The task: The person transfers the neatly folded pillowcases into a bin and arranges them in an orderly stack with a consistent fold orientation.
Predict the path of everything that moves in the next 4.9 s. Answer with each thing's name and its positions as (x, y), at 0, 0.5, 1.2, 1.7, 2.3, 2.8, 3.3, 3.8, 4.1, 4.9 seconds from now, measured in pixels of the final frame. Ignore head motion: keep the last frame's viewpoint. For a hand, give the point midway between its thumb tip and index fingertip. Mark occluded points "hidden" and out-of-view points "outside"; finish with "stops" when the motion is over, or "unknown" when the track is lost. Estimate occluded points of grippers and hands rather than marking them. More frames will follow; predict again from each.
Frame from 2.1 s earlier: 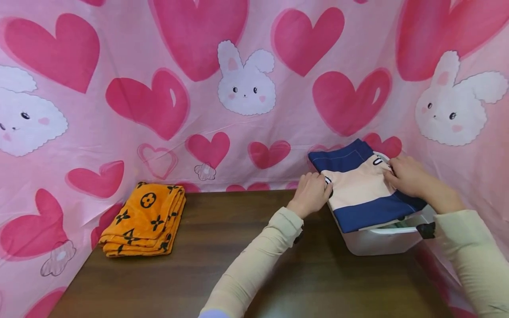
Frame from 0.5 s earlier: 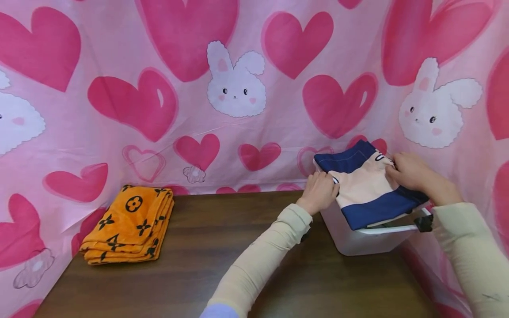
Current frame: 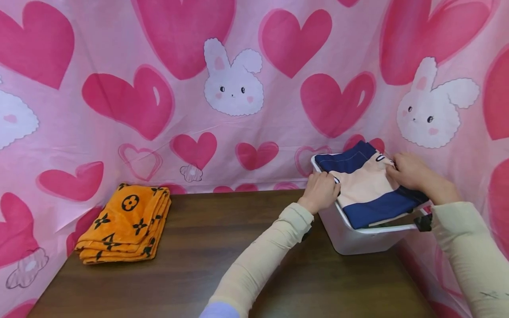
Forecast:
navy and cream folded pillowcase: (367, 184) (368, 186) (362, 207) stops
left hand: (336, 184) (338, 186) (336, 184) (323, 190) (283, 204) (244, 219) (215, 229) (190, 230) (169, 230) (110, 219)
right hand: (393, 168) (393, 170) (390, 173) (371, 182) (329, 187) (281, 208) (259, 220) (236, 223) (224, 226) (174, 231)

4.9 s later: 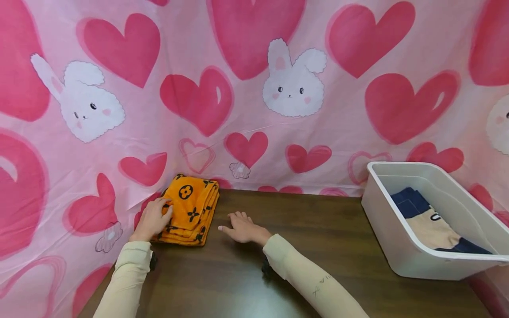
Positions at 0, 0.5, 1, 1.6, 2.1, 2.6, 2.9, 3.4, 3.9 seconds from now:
orange patterned folded pillowcase: (183, 209) (183, 210) (184, 211) (185, 212) (186, 214) (187, 214) (187, 216) stops
left hand: (169, 206) (160, 206) (164, 211) (160, 213) (163, 215) (166, 218) (167, 219) stops
right hand: (222, 224) (204, 229) (206, 229) (204, 225) (204, 227) (204, 226) (205, 230) stops

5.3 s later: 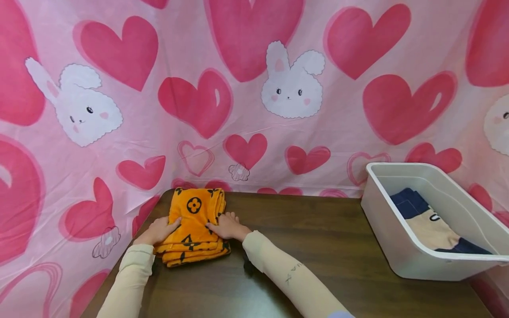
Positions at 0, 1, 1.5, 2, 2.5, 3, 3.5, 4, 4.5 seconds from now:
orange patterned folded pillowcase: (192, 226) (196, 228) (196, 228) (199, 227) (201, 229) (200, 230) (204, 230) (203, 232) (210, 227)
left hand: (175, 223) (178, 228) (179, 231) (179, 231) (181, 232) (182, 233) (184, 234) (187, 235) (191, 231)
right hand: (212, 230) (219, 228) (215, 233) (219, 229) (219, 231) (220, 232) (222, 233) (221, 236) (228, 231)

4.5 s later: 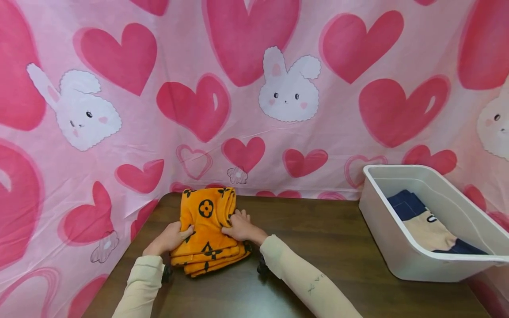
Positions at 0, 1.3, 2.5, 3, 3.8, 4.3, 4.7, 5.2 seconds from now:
orange patterned folded pillowcase: (208, 230) (212, 229) (215, 229) (220, 224) (229, 218) (233, 215) (237, 214) (241, 213)
left hand: (190, 234) (190, 236) (193, 235) (199, 229) (209, 222) (212, 218) (213, 216) (218, 215)
right hand: (227, 233) (229, 231) (236, 230) (240, 221) (248, 215) (253, 215) (257, 217) (261, 216)

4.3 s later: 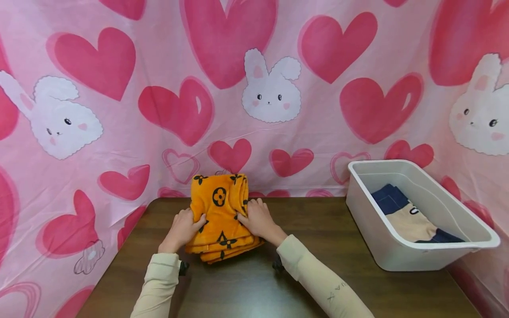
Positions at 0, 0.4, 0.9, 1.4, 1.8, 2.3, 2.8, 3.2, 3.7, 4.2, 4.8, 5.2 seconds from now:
orange patterned folded pillowcase: (221, 217) (225, 216) (229, 215) (235, 214) (240, 213) (245, 212) (248, 211) (251, 210) (256, 208) (261, 208) (264, 210) (266, 211)
left hand: (200, 222) (201, 219) (206, 218) (212, 217) (217, 216) (222, 215) (225, 214) (228, 215) (235, 212) (239, 211) (243, 212) (244, 213)
right hand: (241, 216) (245, 218) (249, 217) (254, 213) (259, 212) (265, 211) (268, 208) (270, 206) (277, 206) (284, 208) stops

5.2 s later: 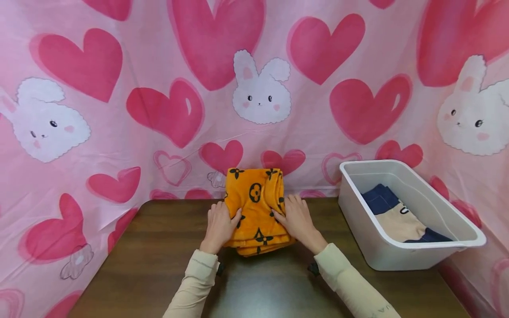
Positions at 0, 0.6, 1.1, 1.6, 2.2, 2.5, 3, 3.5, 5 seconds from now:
orange patterned folded pillowcase: (257, 212) (259, 212) (265, 213) (273, 215) (282, 215) (286, 214) (295, 210) (307, 207) (337, 200)
left hand: (235, 214) (237, 214) (242, 214) (250, 214) (260, 214) (265, 214) (273, 209) (282, 207) (310, 197)
right hand: (278, 210) (281, 211) (286, 212) (295, 212) (306, 210) (311, 209) (320, 203) (331, 202) (362, 196)

